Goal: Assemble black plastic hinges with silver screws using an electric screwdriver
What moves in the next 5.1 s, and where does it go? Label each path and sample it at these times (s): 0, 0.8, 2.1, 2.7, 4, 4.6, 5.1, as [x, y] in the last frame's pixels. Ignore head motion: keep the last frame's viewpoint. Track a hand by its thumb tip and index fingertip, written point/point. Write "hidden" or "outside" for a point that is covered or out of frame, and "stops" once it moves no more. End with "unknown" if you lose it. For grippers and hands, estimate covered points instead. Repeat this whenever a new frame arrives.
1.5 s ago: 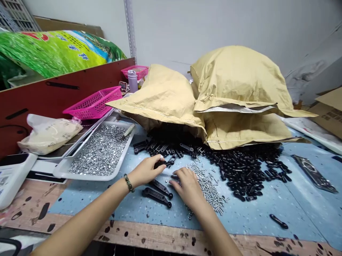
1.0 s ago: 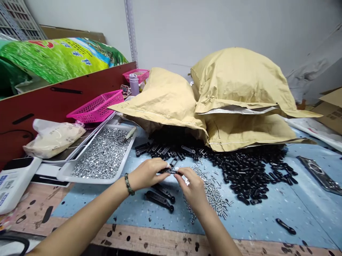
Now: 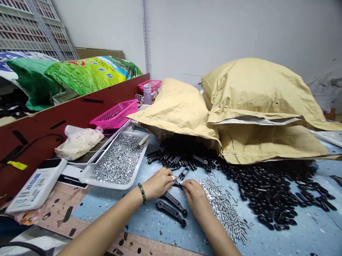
black plastic hinge: [177, 184] [178, 199] stops
black plastic hinge: hidden hidden [190, 179] [184, 172] [180, 192] stops
black plastic hinge: hidden hidden hidden hidden [193, 164] [189, 170] [188, 173]
left hand: [175, 180]/[179, 181] [186, 177]/[189, 170] [194, 181]/[187, 184] [182, 173]/[183, 173] [177, 187]/[181, 186] [194, 173]/[192, 174] [192, 178]/[191, 175]
right hand: [185, 186]/[179, 185] [209, 173]/[204, 172] [195, 176]/[199, 178] [190, 186]/[189, 183] [197, 169]/[196, 166] [226, 164]/[226, 165] [198, 173]/[197, 168]

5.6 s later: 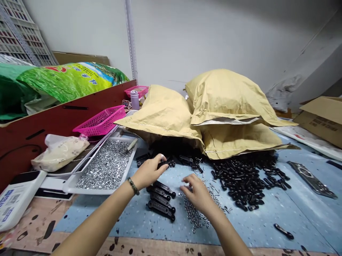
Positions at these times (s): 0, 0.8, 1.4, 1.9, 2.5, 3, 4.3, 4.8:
black plastic hinge: [161, 210] [161, 210] [162, 207] [169, 207] stops
black plastic hinge: [162, 202] [162, 202] [163, 199] [170, 202] stops
black plastic hinge: [159, 194] [159, 194] [163, 192] [166, 195] stops
black plastic hinge: [165, 164] [175, 187] [165, 184] [161, 185] [161, 185] [163, 186] [165, 187] [167, 189]
left hand: [168, 166]/[168, 167] [173, 183]/[177, 184] [161, 179]/[167, 174] [187, 187]/[191, 182] [208, 183]/[209, 185] [159, 185]/[161, 185] [206, 188]/[210, 194] [164, 183]/[165, 181]
right hand: [181, 185]/[181, 183] [181, 189]/[178, 189] [169, 195]/[166, 185] [210, 190]/[209, 186] [219, 191]/[216, 190] [174, 189]/[172, 192] [220, 197]/[218, 196] [180, 198]/[178, 197]

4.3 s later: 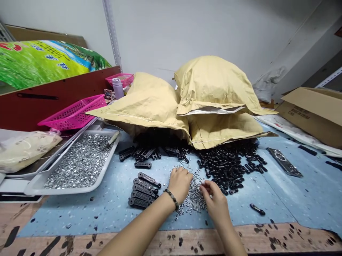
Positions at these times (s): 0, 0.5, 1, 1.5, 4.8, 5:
black plastic hinge: [149, 180] [149, 182] [144, 187] stops
left hand: [190, 178]/[193, 183] [144, 177]/[147, 175] [142, 199]/[145, 203] [146, 201]/[149, 208] outside [137, 233]/[141, 186]
right hand: [202, 186]/[201, 185] [161, 191]/[159, 190] [150, 192]/[147, 198] [154, 192]/[149, 196] unknown

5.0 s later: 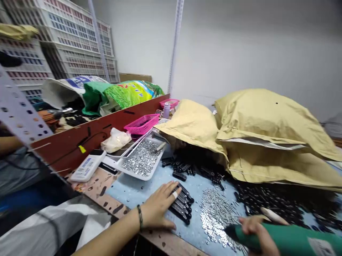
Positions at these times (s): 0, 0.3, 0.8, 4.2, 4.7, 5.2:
green electric screwdriver: [297, 240] [244, 197] [213, 176] hidden hidden hidden
left hand: [173, 229]/[181, 190] [181, 222]/[186, 187] [182, 218]/[186, 187] [185, 216]/[186, 188] stops
right hand: [248, 215]/[255, 206] [219, 185]/[222, 182] [196, 174]/[200, 172] unknown

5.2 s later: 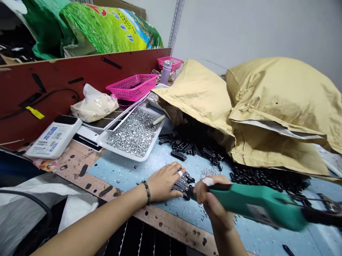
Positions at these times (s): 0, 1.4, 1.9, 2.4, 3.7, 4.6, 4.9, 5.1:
green electric screwdriver: hidden [270, 194] [301, 255] stops
strip of black adhesive pads: hidden hidden hidden hidden outside [181, 231] [161, 207] [162, 204]

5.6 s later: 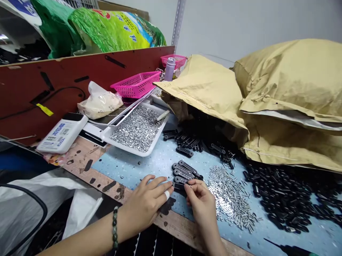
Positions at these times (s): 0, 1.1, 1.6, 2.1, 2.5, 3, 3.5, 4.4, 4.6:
black plastic hinge: [180, 190] [183, 199] [185, 202] stops
black plastic hinge: [182, 181] [182, 181] [182, 181] [187, 192] [188, 192] [185, 190] stops
black plastic hinge: [183, 176] [183, 176] [183, 176] [183, 176] [183, 176] [189, 182] [184, 185] stops
strip of black adhesive pads: [167, 206] [166, 214] [172, 210] [174, 210] [172, 207] [170, 204] [168, 200] stops
left hand: [154, 202]/[176, 190] [168, 196]/[182, 183] [173, 210]/[183, 194] [174, 208]/[185, 193] [174, 196]/[188, 190] [168, 189]/[183, 180] [168, 195]/[180, 186] [168, 197]/[183, 184] [165, 197]/[181, 186]
right hand: [186, 183]/[187, 195] [181, 194]/[176, 176] [194, 185]/[193, 186] [191, 186]/[190, 187] [193, 187]/[198, 179] [198, 179]/[200, 189] [190, 179]/[192, 192] stops

